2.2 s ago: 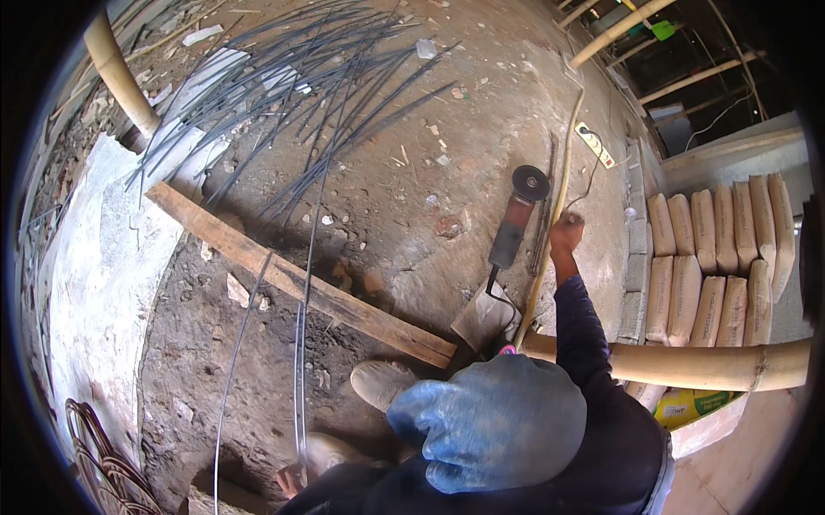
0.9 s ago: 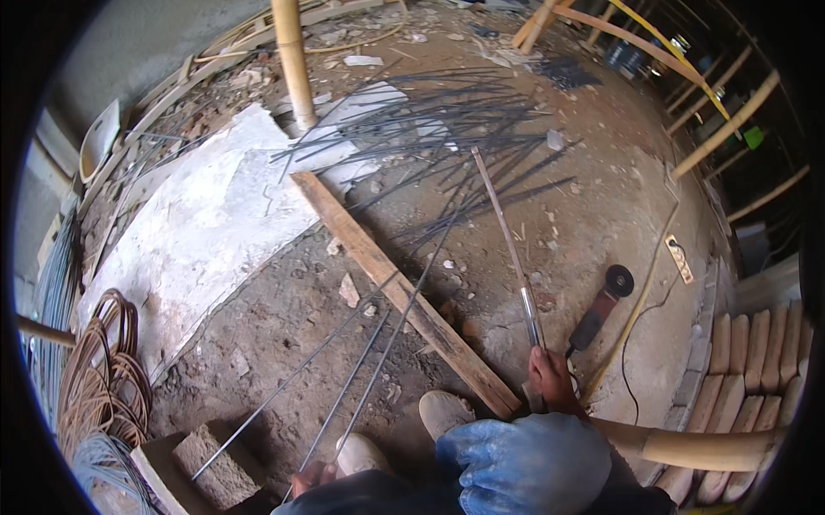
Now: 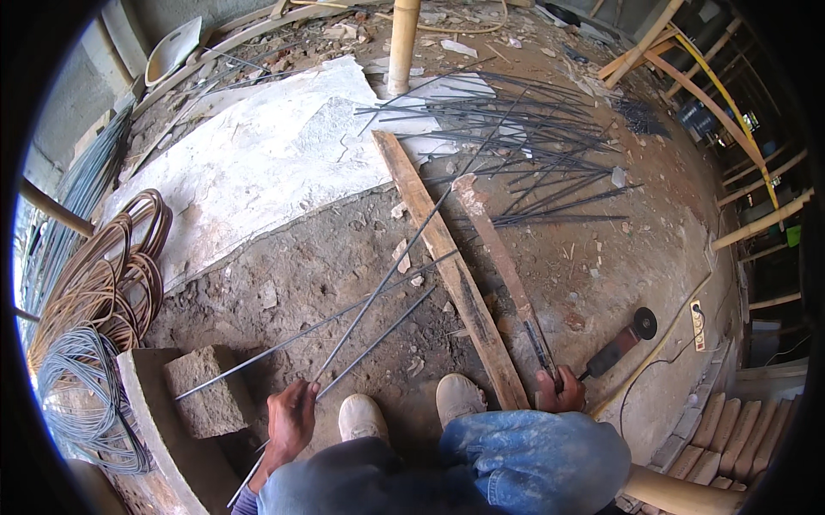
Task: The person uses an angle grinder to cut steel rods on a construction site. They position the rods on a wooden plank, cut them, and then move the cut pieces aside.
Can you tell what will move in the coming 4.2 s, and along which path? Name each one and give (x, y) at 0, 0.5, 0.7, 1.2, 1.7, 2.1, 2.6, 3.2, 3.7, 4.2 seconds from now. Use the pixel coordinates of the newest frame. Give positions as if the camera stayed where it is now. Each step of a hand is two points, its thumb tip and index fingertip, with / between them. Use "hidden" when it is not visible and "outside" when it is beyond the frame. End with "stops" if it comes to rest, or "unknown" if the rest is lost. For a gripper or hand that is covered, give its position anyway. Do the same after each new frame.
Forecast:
rusty metal rebar bending bar: (513, 283) (489, 290) (487, 292) (479, 262) (454, 198) (504, 205) (566, 299) (540, 357) stops
medium-length steel rod: (406, 251) (400, 249) (404, 245) (395, 197) (431, 86) (432, 92) (316, 62) outside (629, 180) (551, 53)
left hand: (315, 386)/(307, 399) (312, 390)/(301, 405) (312, 392)/(303, 406) (298, 368)/(290, 385) (320, 320)/(317, 338) (309, 308)/(302, 332) (207, 358)/(208, 386) (100, 417)/(109, 413) unknown
right hand: (540, 374)/(551, 385) (534, 363)/(550, 359) (534, 360)/(549, 356) (504, 351)/(490, 351) (439, 309)/(424, 319) (475, 303)/(469, 314) (547, 315)/(563, 308) (560, 64)/(566, 28) unknown

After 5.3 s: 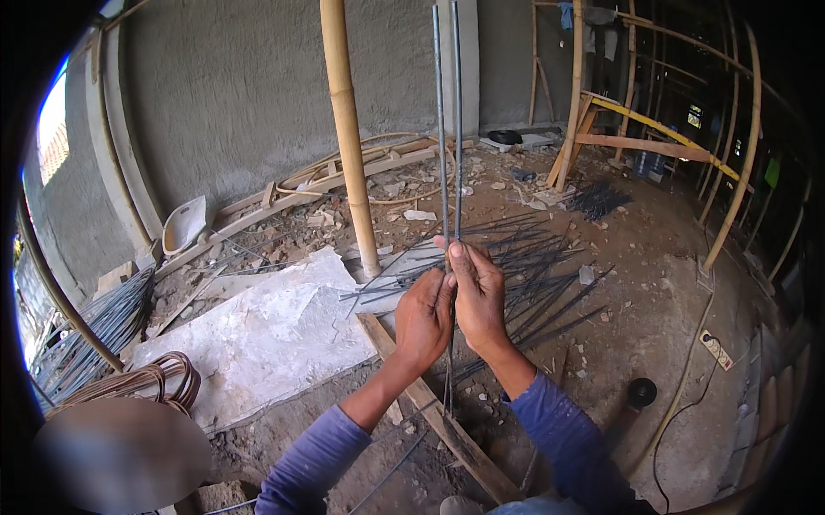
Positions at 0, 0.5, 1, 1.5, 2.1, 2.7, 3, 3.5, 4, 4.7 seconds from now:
medium-length steel rod: (450, 212) (460, 239) (422, 306) (367, 354) (331, 419) outside outside (351, 424) (501, 343) hidden
short straight steel rod: (391, 470) (391, 470) (391, 470) (391, 470) (318, 514) (275, 491) (335, 449) (376, 397) (502, 345) hidden
left hand: (450, 277)/(442, 289) (461, 285)/(456, 282) (426, 328)/(414, 329) outside/(312, 508) outside outside outside (244, 478)/(225, 464) outside/(272, 506) outside
right hand: (455, 247)/(439, 242) (469, 255)/(437, 257) (425, 341)/(402, 336) (376, 380)/(383, 393) (345, 433)/(365, 439) (376, 514)/(386, 507) outside/(377, 513) (368, 439)/(375, 447) (491, 340)/(489, 354) (402, 422)/(401, 405)

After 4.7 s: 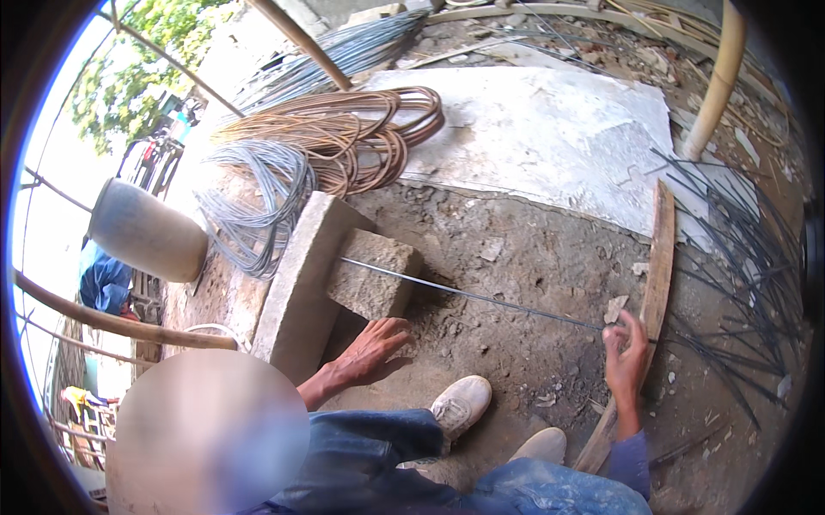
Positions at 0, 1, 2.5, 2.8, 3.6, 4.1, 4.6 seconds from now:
long U-shaped steel rod: hidden hidden (299, 183) (289, 193) (424, 191) (585, 310) (573, 315)
left hand: (409, 362)/(413, 342) (305, 255)/(291, 249) (287, 202)/(282, 208) (278, 207)/(276, 210) (438, 279)/(408, 250) (493, 380)/(516, 309) (426, 344)/(423, 316)
right hand: (613, 330)/(627, 312) (522, 426)/(537, 417) (527, 431)/(536, 426) (527, 437)/(536, 431) (520, 429)/(529, 426) (521, 425)/(530, 419) (511, 420)/(521, 414)

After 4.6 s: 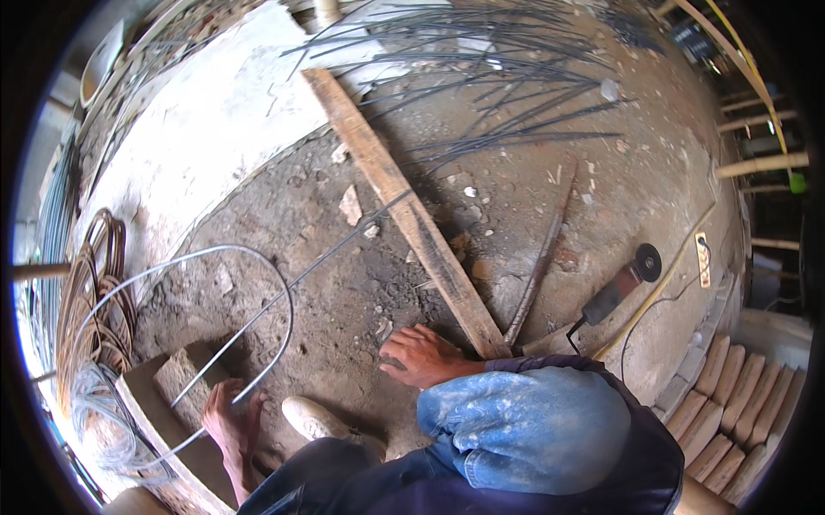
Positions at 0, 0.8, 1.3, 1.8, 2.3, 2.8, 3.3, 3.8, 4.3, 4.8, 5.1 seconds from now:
rusty metal rebar bending bar: (544, 255) (544, 255) (550, 249) (661, 294) (653, 294) hidden hidden hidden hidden hidden hidden
long U-shaped steel rod: (281, 281) (267, 270) (267, 270) (267, 270) (267, 270) (267, 270) (267, 270) (284, 310) (243, 379) (248, 338) (303, 315)
left hand: (263, 399)/(237, 385) (322, 402)/(321, 398) (327, 382)/(323, 378) (329, 381)/(323, 378) (330, 382)/(325, 380) (339, 390)/(334, 388) (353, 388)/(344, 393) (353, 383)/(343, 381) (357, 375)/(343, 368) (350, 382)/(340, 378) (350, 383)/(339, 380)
right hand: (386, 368)/(388, 353) (518, 263)/(540, 245) (529, 271)/(539, 272) (637, 302)/(637, 304) (620, 321)/(636, 319) (502, 379)/(503, 299) (434, 380)/(420, 359) (325, 351)/(310, 335) (281, 408)/(245, 374) (302, 424)/(263, 380) (339, 417)/(294, 386)

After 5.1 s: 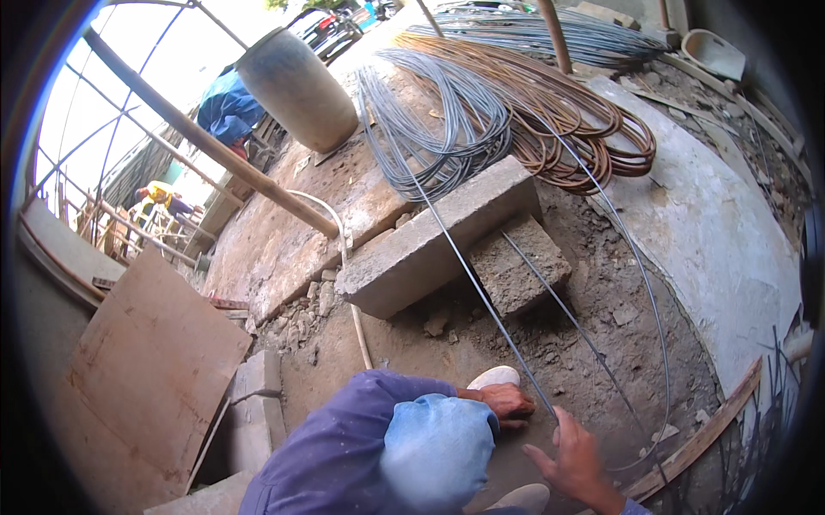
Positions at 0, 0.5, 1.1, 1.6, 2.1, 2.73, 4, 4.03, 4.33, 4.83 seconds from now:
right hand: (525, 453)/(554, 412) (538, 447)/(563, 407) (543, 444)/(566, 405) stops

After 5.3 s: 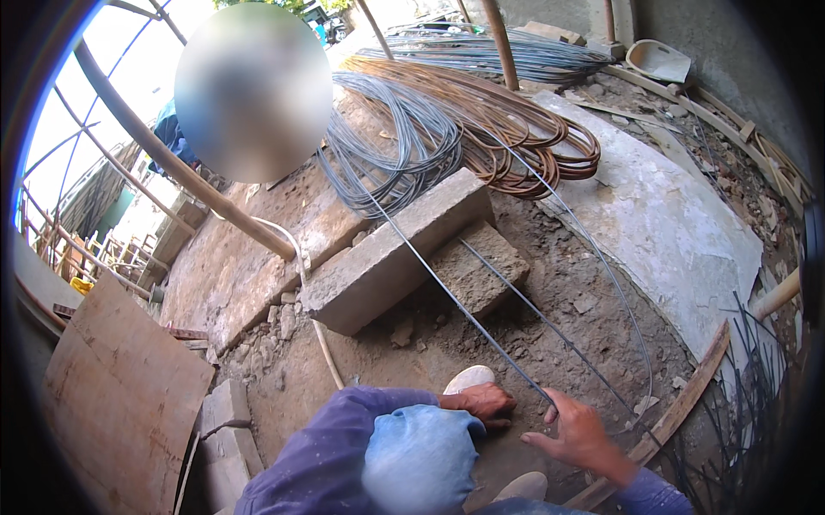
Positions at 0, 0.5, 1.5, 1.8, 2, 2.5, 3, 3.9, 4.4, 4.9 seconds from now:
long U-shaped steel rod: (634, 422) (637, 429) (614, 457) (652, 487) (663, 510) outside outside outside outside outside
left hand: (504, 424)/(502, 409) (458, 336)/(479, 348) (431, 288)/(446, 313) (490, 332)/(498, 361) (498, 379)/(520, 395) (387, 274)/(429, 284) (396, 250)/(407, 273) (441, 327)/(466, 361) (381, 238)/(404, 253) (413, 249)/(406, 269)
right hand: (529, 434)/(547, 387) (637, 297)/(644, 291) (610, 323)/(618, 330) (666, 360)/(668, 370) (698, 403)/(698, 410) (722, 469)/(721, 475) (712, 396)/(729, 380) (721, 445)/(723, 461) (719, 428)/(726, 436) (665, 418)/(671, 410)

